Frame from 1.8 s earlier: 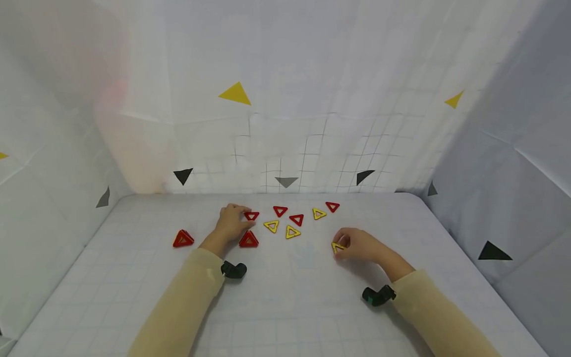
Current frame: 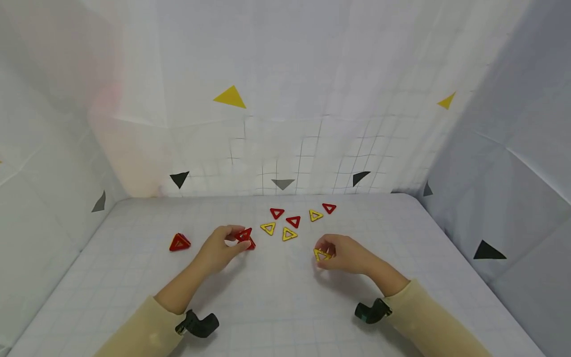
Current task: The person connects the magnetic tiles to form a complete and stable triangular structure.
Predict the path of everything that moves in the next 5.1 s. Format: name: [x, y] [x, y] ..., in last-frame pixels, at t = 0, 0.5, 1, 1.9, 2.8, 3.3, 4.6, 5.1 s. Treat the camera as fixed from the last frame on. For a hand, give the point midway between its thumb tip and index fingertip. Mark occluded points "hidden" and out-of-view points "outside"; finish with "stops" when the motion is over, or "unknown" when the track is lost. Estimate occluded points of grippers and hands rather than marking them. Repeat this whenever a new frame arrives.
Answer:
red triangular magnetic tile: [244, 235] [261, 256] [269, 266] [272, 271] [279, 273] stops
yellow and red triangular magnetic tile: [321, 255] [310, 258] [300, 263] [296, 267] [294, 273] stops
left hand: [254, 237] [271, 258] [280, 271] [282, 275] [283, 276] [285, 277] [285, 275] [285, 249]
right hand: [323, 258] [311, 262] [301, 267] [297, 272] stops

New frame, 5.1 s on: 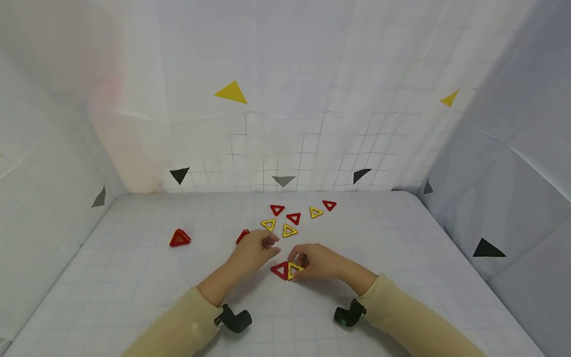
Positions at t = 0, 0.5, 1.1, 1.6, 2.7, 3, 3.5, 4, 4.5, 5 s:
yellow and red triangular magnetic tile: [269, 224] [269, 224] [270, 224] [270, 223] [270, 218] [270, 225] [266, 243] [259, 266] [258, 270] [262, 274]
left hand: [285, 246] [279, 222] [277, 224] [277, 227] [280, 222] [280, 227] [275, 248] [268, 270] [269, 273] [270, 278]

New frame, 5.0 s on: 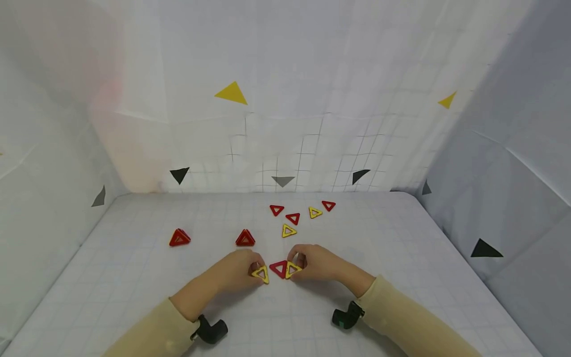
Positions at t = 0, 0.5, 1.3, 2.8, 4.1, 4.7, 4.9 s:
yellow and red triangular magnetic tile: [292, 270] [290, 269] [288, 269] [286, 263] [281, 261] stops
yellow and red triangular magnetic tile: [261, 274] [265, 274] [268, 271] [271, 264] stops
left hand: [269, 277] [273, 275] [274, 274] [278, 264] stops
right hand: [296, 271] [295, 271] [294, 272] [290, 265] stops

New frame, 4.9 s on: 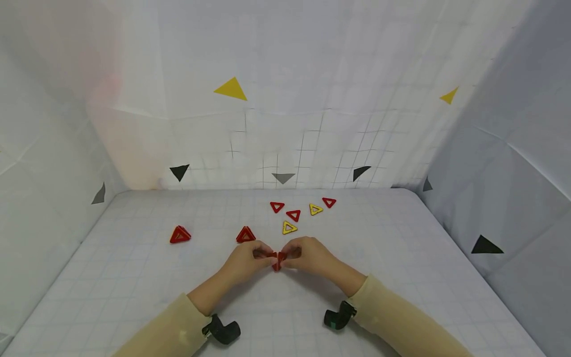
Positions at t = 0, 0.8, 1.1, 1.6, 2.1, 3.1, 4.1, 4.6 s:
yellow and red triangular magnetic tile: [288, 228] [288, 228] [288, 228] [288, 228] [288, 228] [286, 233] [296, 250] [293, 261]
right hand: [288, 261] [309, 243] [313, 236] [300, 228] [292, 228] [291, 233] [299, 251] [296, 261]

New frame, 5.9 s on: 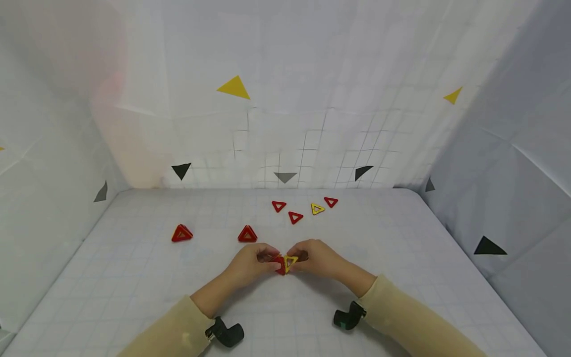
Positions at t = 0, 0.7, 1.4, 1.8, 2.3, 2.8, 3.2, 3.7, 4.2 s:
red triangular magnetic tile: [278, 265] [279, 265] [278, 265] [278, 265] [278, 265] [278, 265] [278, 265] [282, 263] [293, 255]
yellow and red triangular magnetic tile: [280, 266] [279, 266] [279, 266] [279, 266] [279, 266] [279, 266] [279, 266] [283, 264] [293, 256]
yellow and red triangular magnetic tile: [276, 260] [275, 261] [275, 261] [275, 261] [275, 261] [276, 261] [276, 261] [279, 259] [290, 252]
yellow and red triangular magnetic tile: [291, 263] [289, 262] [285, 261] [283, 262] [283, 262] [283, 262] [283, 262] [286, 261] [297, 253]
right hand: [294, 264] [292, 264] [288, 263] [287, 263] [286, 263] [287, 263] [289, 261] [308, 242] [330, 217]

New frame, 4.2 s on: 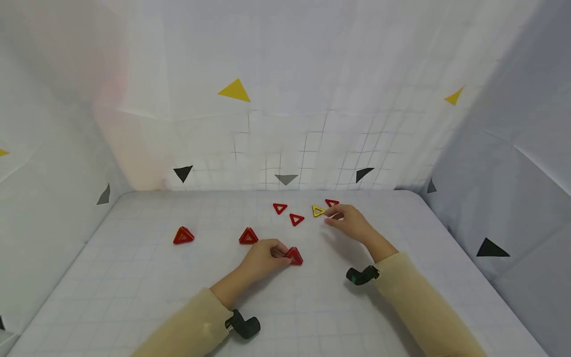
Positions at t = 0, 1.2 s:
red triangular magnetic tile: [294, 257] [309, 245]
yellow and red triangular magnetic tile: [294, 258] [310, 246]
yellow and red triangular magnetic tile: [291, 254] [306, 242]
yellow and red triangular magnetic tile: [298, 255] [312, 243]
left hand: [295, 258] [310, 248]
right hand: [331, 218] [336, 205]

